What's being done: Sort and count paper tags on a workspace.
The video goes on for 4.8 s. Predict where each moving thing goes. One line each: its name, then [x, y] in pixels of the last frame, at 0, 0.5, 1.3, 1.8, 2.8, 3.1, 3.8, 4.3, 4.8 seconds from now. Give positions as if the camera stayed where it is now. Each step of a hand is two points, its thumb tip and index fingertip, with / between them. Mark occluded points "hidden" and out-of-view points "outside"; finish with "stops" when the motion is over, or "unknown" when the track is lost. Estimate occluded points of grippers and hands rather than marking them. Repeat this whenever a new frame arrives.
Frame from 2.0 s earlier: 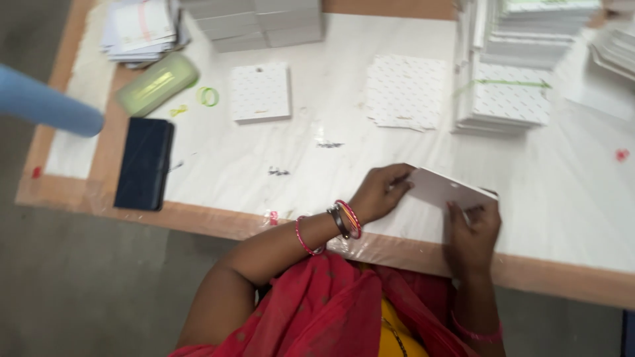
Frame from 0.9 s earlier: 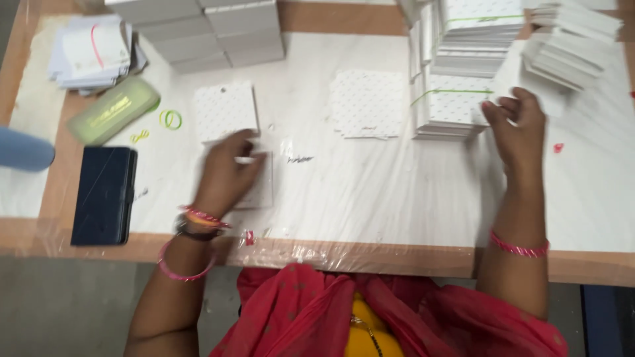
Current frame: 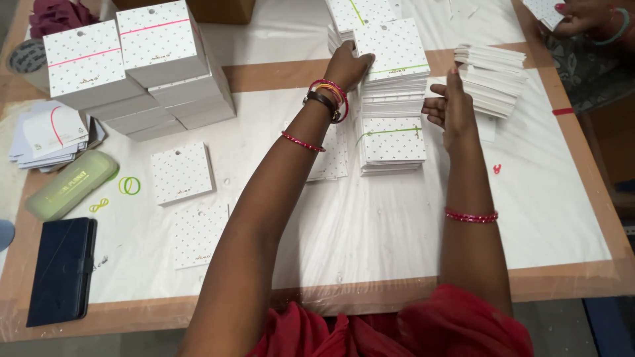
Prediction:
stack of polka-dot tags: [391, 55] [390, 60] [361, 238] [368, 235] [386, 264] [390, 269] [369, 235] [369, 231] [357, 237]
green rubber band: [397, 68] [394, 77] [389, 251] [381, 237] [398, 246] [409, 240] [432, 225] [351, 268] [377, 290]
left hand: [376, 51]/[362, 47] [374, 70]/[362, 58] [346, 261]/[352, 190] [357, 263]/[358, 203] [366, 286]/[366, 243] [366, 289]/[371, 249] [365, 263]/[349, 211] [357, 264]/[352, 201] [358, 218]/[341, 219]
right hand: [460, 72]/[434, 86] [429, 58]/[427, 87] [373, 256]/[391, 212] [359, 258]/[416, 218] [429, 263]/[434, 267] [434, 246]/[434, 233] [447, 224]/[444, 219] [379, 262]/[379, 263] [410, 274]/[409, 269]

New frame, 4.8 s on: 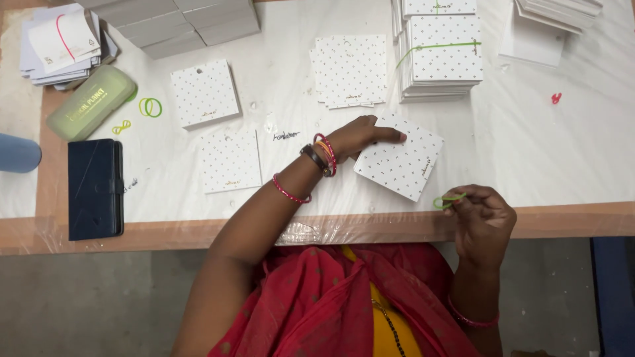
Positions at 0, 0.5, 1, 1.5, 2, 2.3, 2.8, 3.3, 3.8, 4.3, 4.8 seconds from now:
stack of polka-dot tags: [399, 159] [394, 176] [391, 168] [394, 172] [406, 161] [422, 149] [420, 149] [339, 134] [333, 131] [370, 148] [413, 187]
green rubber band: [446, 201] [411, 188] [287, 151] [151, 110] stops
left hand: [403, 138]/[380, 141] [420, 150]/[415, 119] [198, 122]/[205, 114] [313, 169]/[315, 143] [386, 181]/[370, 153] [390, 140]/[383, 136] [400, 152]/[397, 141] [316, 145]/[305, 119] [314, 139]/[292, 120] [353, 171]/[332, 127] [387, 182]/[399, 165]
right hand: [458, 197]/[457, 192] [417, 192]/[419, 185] [408, 163]/[415, 149] [433, 150]/[429, 140] [430, 167]/[431, 147] [445, 162]/[452, 141] [454, 154]/[460, 141] [365, 145]/[373, 122] [352, 153]/[356, 124] [382, 172]/[391, 141] [458, 184]/[449, 169]

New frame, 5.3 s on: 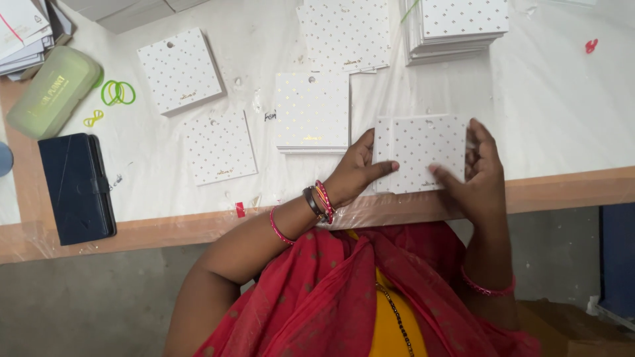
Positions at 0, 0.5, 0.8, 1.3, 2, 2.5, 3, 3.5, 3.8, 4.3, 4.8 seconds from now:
stack of polka-dot tags: [419, 155] [419, 162] [420, 160] [405, 156] [415, 144] [417, 172] [421, 168] [424, 170] [420, 166] [418, 160] [408, 150]
white polka-dot tag: [429, 155] [430, 162] [432, 161] [439, 158] [535, 175] [515, 138] [491, 120] stops
white polka-dot tag: hidden hidden hidden hidden hidden hidden hidden [451, 169] [442, 166] [441, 163] [477, 201]
left hand: [396, 166]/[398, 132] [401, 170]/[404, 138] [402, 170]/[406, 139] [401, 173]/[407, 145] [398, 166]/[398, 137] [386, 182]/[401, 154] [401, 176]/[406, 150] [402, 178]/[408, 152] [402, 172]/[405, 149] [400, 170]/[404, 146] [397, 169]/[399, 141]
right hand: [437, 165]/[470, 123] [435, 208]/[466, 117] [436, 205]/[468, 116] [441, 201]/[477, 111] [576, 207]/[574, 221] [547, 140]/[561, 127] [524, 144]/[547, 119] [441, 215]/[478, 128] [442, 208]/[473, 129] [446, 200]/[482, 119] [512, 234]/[530, 245]

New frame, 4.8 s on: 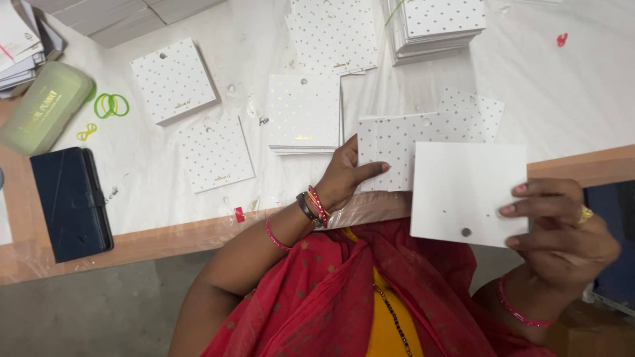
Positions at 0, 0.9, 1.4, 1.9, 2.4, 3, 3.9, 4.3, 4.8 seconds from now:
stack of polka-dot tags: [395, 149] [413, 149] [400, 151] [405, 140] [406, 142] [411, 155] [393, 142] [403, 146] [413, 149]
white polka-dot tag: [469, 194] [507, 123] [488, 109] [488, 109] hidden hidden hidden hidden hidden
white polka-dot tag: hidden [432, 148] [432, 152] [504, 204] [508, 126] [493, 103] [493, 103] [493, 103] hidden
white polka-dot tag: hidden hidden hidden hidden hidden [425, 155] [448, 161] [515, 157] [515, 115]
left hand: [386, 168]/[386, 140] [386, 163]/[388, 134] [390, 163]/[389, 136] [384, 155]/[382, 132] [386, 158]/[385, 133] [395, 165]/[395, 138] [389, 158]/[388, 132] stops
right hand: [501, 225]/[518, 234] [505, 115]/[540, 87] [438, 180]/[462, 109] [542, 219]/[554, 221] [557, 121]/[563, 107] [437, 182]/[452, 100] [473, 158]/[496, 145] [521, 182]/[536, 192] [540, 109]/[558, 95]

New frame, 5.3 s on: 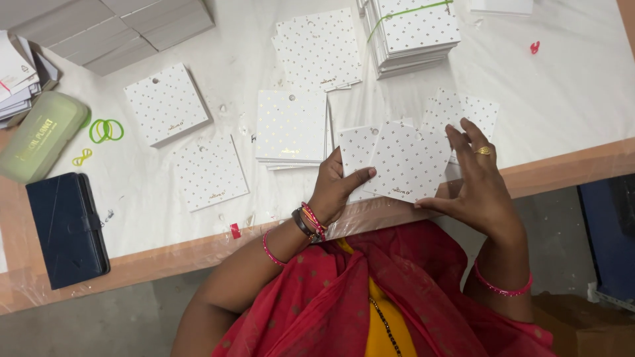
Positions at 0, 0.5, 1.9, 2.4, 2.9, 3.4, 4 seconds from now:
stack of polka-dot tags: [392, 163] [391, 164] [368, 149] [372, 153] [373, 153] [375, 155] [382, 165]
white polka-dot tag: [409, 164] [405, 165] [466, 187] [484, 159] [466, 133] [454, 131] [470, 125]
left hand: [372, 173]/[369, 150] [374, 170]/[375, 150] [361, 161]/[351, 141] [366, 168]/[354, 149] [363, 164]/[353, 138] [365, 166]/[353, 139] [373, 169]/[368, 149]
right hand: [418, 209]/[448, 128] [420, 206]/[438, 124] [499, 207]/[513, 209] [508, 179]/[520, 186] [488, 122]/[507, 102] [457, 170]/[472, 91] [410, 192]/[409, 115]

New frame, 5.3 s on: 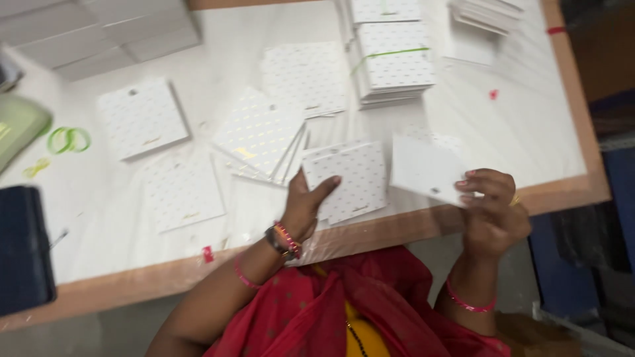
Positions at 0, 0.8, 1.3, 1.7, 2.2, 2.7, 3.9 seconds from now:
stack of polka-dot tags: [345, 181] [348, 182] [356, 185] [356, 181] [364, 184] [362, 180] [352, 167]
white polka-dot tag: [433, 170] [439, 158] [434, 144] stops
white polka-dot tag: hidden [354, 185] [362, 190] [365, 191] [370, 192] [371, 188] [466, 176]
left hand: [340, 180]/[333, 158] [341, 180]/[333, 157] [348, 182]/[347, 165] [342, 177]/[346, 165] [352, 186]/[351, 169] [358, 198]/[354, 170] [347, 185]/[338, 165]
right hand: [463, 192]/[467, 195] [458, 149]/[483, 126] [384, 221]/[391, 150] [379, 214]/[397, 153] [378, 203]/[393, 158] [395, 174]/[403, 172] [509, 191]/[510, 196]

